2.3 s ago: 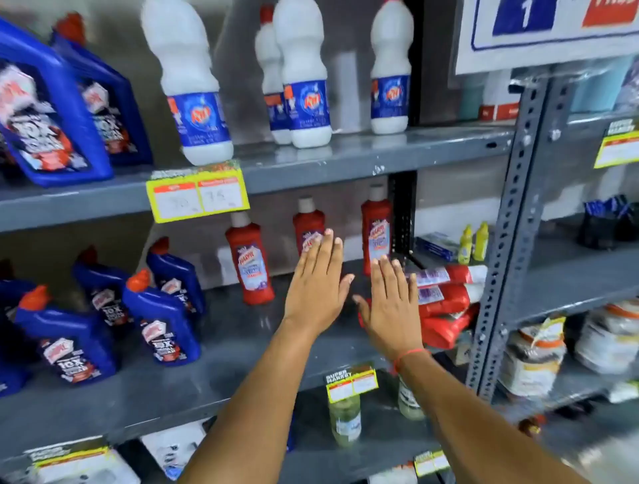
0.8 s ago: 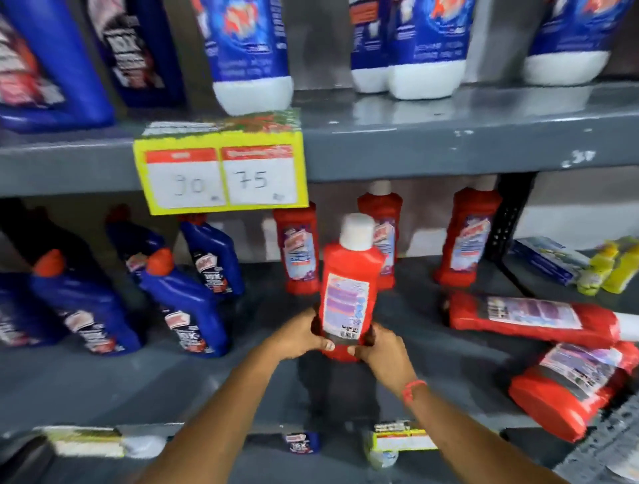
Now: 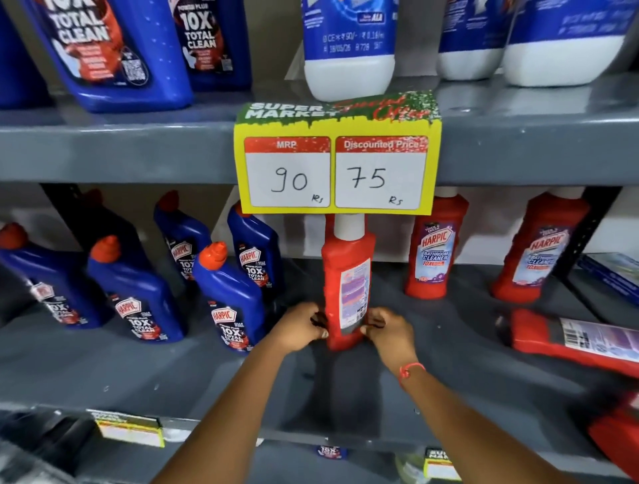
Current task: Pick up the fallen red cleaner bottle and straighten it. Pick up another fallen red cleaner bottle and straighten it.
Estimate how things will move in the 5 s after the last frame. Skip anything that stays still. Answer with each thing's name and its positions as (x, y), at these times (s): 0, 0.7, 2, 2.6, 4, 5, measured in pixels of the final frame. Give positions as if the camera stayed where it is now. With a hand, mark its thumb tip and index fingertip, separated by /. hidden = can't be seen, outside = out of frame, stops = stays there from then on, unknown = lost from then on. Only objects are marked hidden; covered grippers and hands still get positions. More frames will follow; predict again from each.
red Harpic cleaner bottle: (584, 339) (584, 339) (590, 351) (452, 283) (429, 281) (443, 281)
red Harpic cleaner bottle: (619, 434) (619, 434) (619, 434) (619, 434) (619, 434) outside
left hand: (324, 337)/(328, 324) (336, 339)/(327, 311) (542, 328)/(531, 309) (451, 340)/(442, 321) (430, 338)/(420, 305) (637, 413)/outside
right hand: (364, 331)/(361, 316) (359, 341)/(354, 317) (558, 338)/(564, 335) (468, 334)/(475, 311) (431, 345)/(441, 310) outside

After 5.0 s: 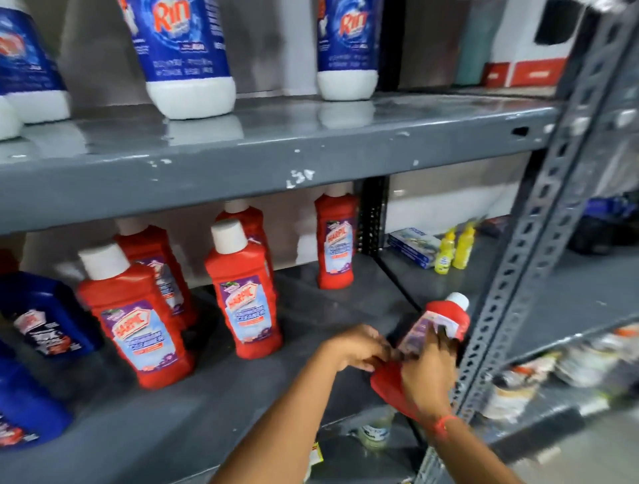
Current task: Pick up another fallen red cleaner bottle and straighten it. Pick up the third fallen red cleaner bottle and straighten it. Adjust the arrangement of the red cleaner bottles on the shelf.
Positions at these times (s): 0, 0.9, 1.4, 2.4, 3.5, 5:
red Harpic cleaner bottle: (244, 294) (244, 294) (244, 294) (244, 294) (244, 294) (261, 316)
red Harpic cleaner bottle: (424, 344) (373, 286) (351, 269) (342, 270) (357, 292) (360, 293)
left hand: (395, 356)/(392, 353) (364, 328)/(363, 309) (345, 312)/(333, 290) (343, 323)/(333, 296) (350, 356)/(337, 340) (255, 377)/(249, 365)
right hand: (412, 359)/(431, 326) (369, 343)/(374, 303) (355, 319)/(366, 292) (353, 329)/(353, 303) (368, 352)/(362, 328) (275, 382)/(283, 353)

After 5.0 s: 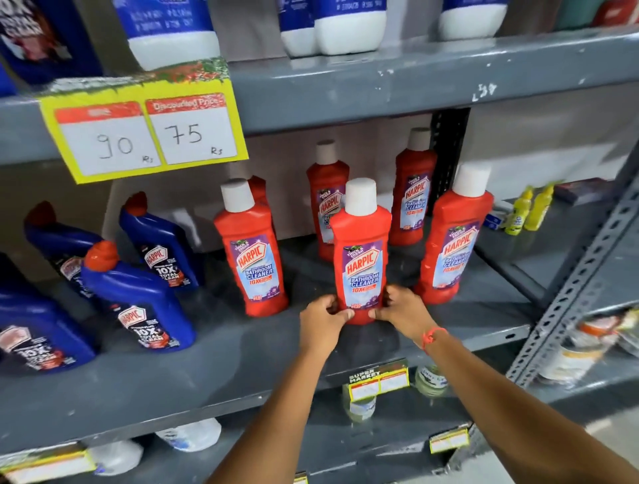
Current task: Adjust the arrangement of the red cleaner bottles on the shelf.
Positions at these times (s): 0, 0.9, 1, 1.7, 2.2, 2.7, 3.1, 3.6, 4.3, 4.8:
red Harpic cleaner bottle: (251, 251) (252, 251) (252, 251) (266, 277) (274, 276) (267, 276) stops
left hand: (351, 310)/(343, 301) (252, 311)/(238, 289) (253, 310)/(249, 292) (267, 332)/(262, 325) (273, 332)/(266, 324) (270, 335)/(262, 327) (331, 334)/(332, 334) (354, 309)/(345, 303) (390, 318)/(396, 325) (430, 290)/(422, 285)
right hand: (367, 316)/(370, 294) (272, 309)/(282, 281) (269, 310)/(274, 288) (287, 328)/(295, 319) (291, 326)/(298, 313) (288, 327)/(295, 316) (367, 323)/(374, 318) (367, 307)/(372, 297) (430, 297)/(435, 300) (448, 294)/(445, 275)

